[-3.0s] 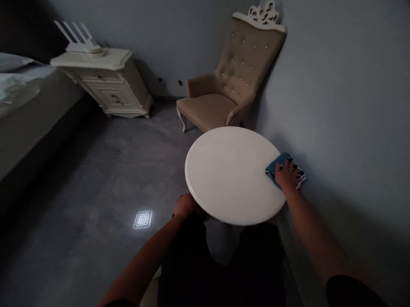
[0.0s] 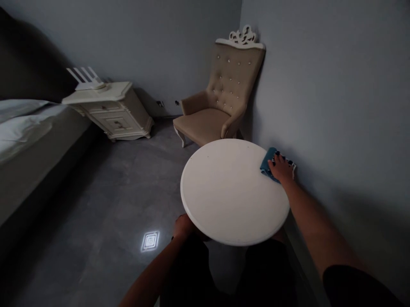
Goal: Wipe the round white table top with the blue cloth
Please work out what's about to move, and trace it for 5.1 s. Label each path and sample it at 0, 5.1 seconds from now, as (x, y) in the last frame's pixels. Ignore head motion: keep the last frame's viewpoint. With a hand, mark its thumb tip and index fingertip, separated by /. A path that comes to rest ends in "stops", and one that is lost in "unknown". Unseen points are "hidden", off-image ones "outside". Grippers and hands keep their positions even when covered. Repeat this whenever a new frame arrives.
blue patterned cloth: (277, 165) (283, 189)
right hand: (268, 160)/(274, 155) (273, 187)/(276, 175)

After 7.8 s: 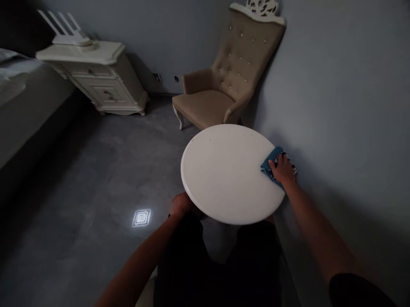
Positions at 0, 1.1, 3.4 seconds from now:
blue patterned cloth: (278, 167) (199, 183) (212, 184)
right hand: (271, 160)/(281, 155) (183, 189)/(187, 171) (197, 190)/(200, 172)

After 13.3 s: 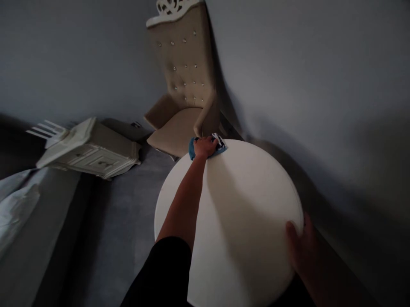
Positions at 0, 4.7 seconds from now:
blue patterned cloth: (208, 147) (159, 209)
left hand: (218, 139)/(213, 139) (163, 208)/(158, 197)
right hand: (289, 222)/(298, 210) (297, 252)/(292, 242)

